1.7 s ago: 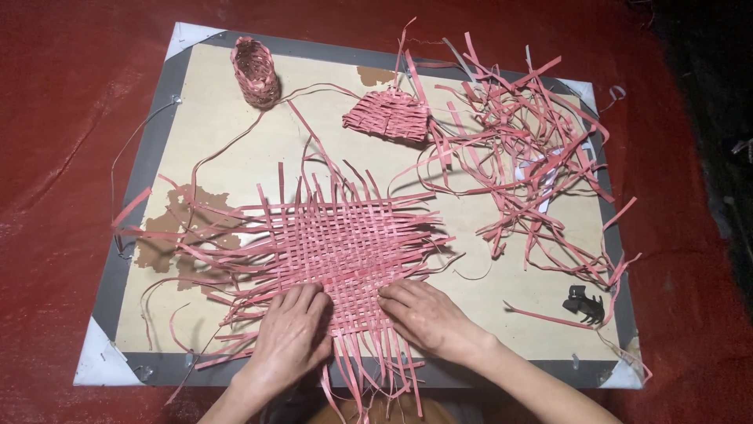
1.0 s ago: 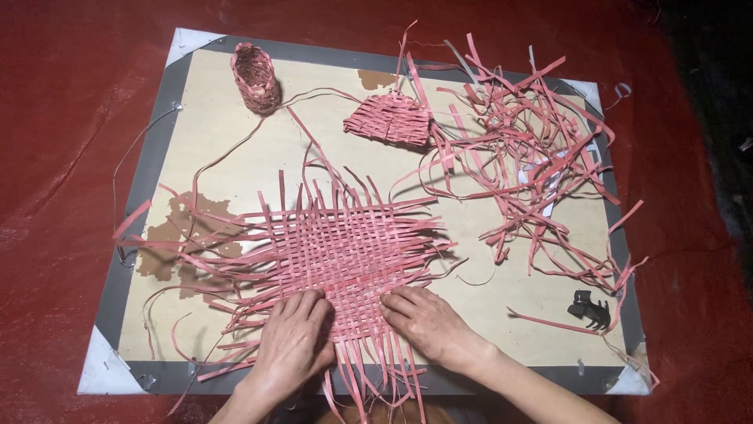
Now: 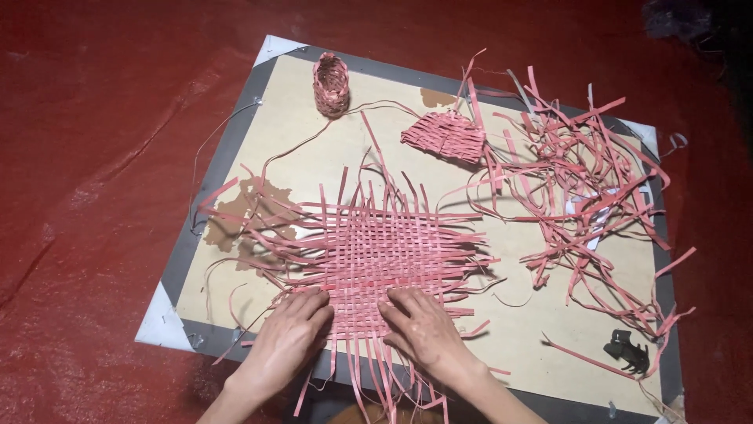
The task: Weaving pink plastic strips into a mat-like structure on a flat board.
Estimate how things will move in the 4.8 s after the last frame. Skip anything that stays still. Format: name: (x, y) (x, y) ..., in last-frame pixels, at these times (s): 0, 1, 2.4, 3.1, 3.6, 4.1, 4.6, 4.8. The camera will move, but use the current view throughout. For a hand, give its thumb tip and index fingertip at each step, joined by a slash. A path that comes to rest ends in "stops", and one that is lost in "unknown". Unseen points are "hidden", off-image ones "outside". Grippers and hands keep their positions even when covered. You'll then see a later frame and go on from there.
left hand: (317, 330)/(329, 309) (360, 313)/(323, 279) (362, 314)/(329, 279) (371, 254)/(345, 215) (375, 244)/(347, 202) (374, 246)/(351, 207) (372, 247)/(353, 218) (372, 247)/(353, 218)
right hand: (384, 338)/(381, 305) (341, 245)/(319, 224) (350, 235)/(329, 218) (382, 248)/(391, 216) (383, 249)/(391, 216) (384, 251)/(387, 211) (385, 255)/(387, 217) (385, 255)/(387, 219)

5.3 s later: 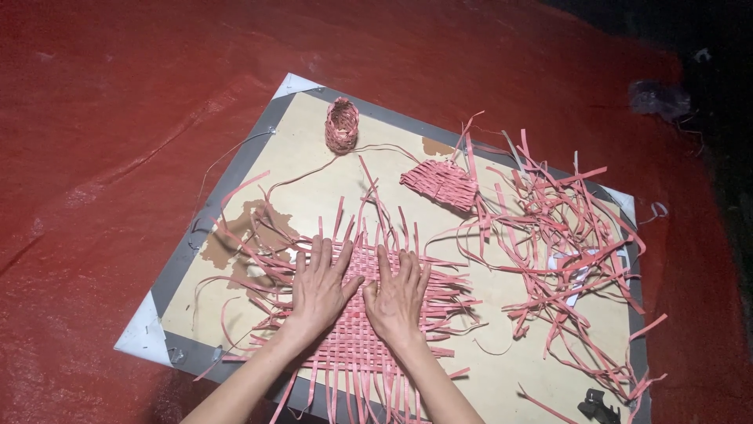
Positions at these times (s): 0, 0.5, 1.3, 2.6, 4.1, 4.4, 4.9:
pink woven mat with loose ends: (355, 307) (355, 306) (357, 305) (357, 305) (377, 304) (371, 303) (371, 303)
left hand: (364, 277)/(350, 245) (364, 277)/(350, 246) (363, 277)/(349, 246) (367, 277)/(352, 247) (417, 294)/(416, 276) (433, 280)/(442, 254) (433, 280)/(442, 251)
right hand: (374, 288)/(382, 250) (374, 287)/(380, 251) (378, 281)/(381, 251) (381, 280)/(383, 254) (420, 353)/(436, 328) (414, 363)/(434, 337) (410, 352)/(432, 327)

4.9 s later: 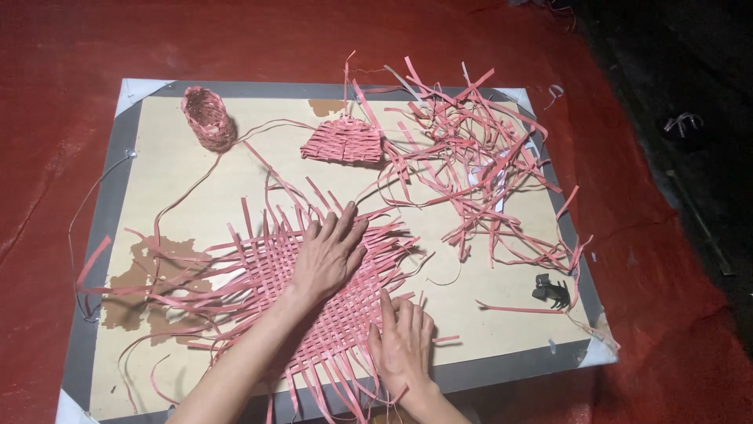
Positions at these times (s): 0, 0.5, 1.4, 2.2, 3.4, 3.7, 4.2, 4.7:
right hand: (372, 324)/(383, 291) (381, 329)/(387, 296) (376, 332)/(383, 296) (374, 333)/(380, 295) (367, 294)/(373, 261) (385, 286)/(380, 260) (381, 302)/(378, 265) (375, 309)/(374, 267)

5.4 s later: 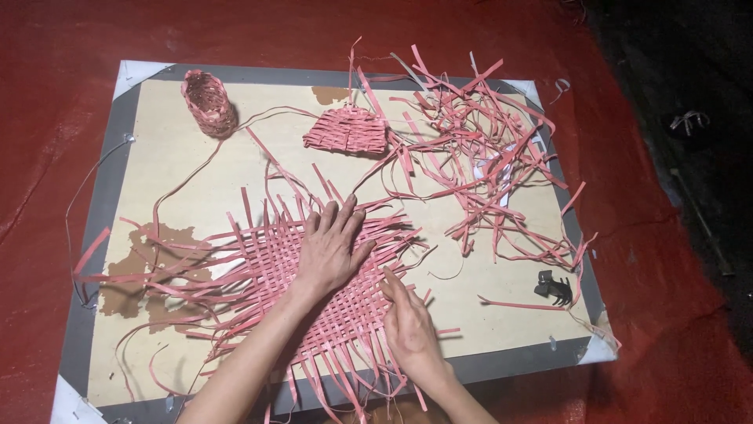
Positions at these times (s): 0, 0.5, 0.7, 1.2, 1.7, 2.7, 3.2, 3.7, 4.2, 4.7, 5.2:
long pink plastic strip: hidden hidden hidden hidden hidden (444, 193) (444, 193) (444, 193) (444, 181) (492, 150) (464, 186)
left hand: (375, 241)/(362, 209) (376, 242)/(363, 209) (376, 242)/(363, 208) (376, 242)/(363, 209) (376, 243)/(363, 209) (340, 258)/(350, 227) (354, 249)/(365, 225) (356, 266)/(373, 237) (353, 280)/(371, 248) (357, 298)/(372, 261) (340, 367)/(337, 325)
right hand: (393, 309)/(386, 267) (402, 323)/(395, 285) (394, 326)/(388, 290) (389, 328)/(382, 291) (388, 323)/(384, 288) (384, 304)/(392, 291) (381, 303)/(390, 291) (505, 213)/(499, 202) (446, 188)/(444, 185) (509, 161)/(500, 153) (514, 159)/(522, 173)

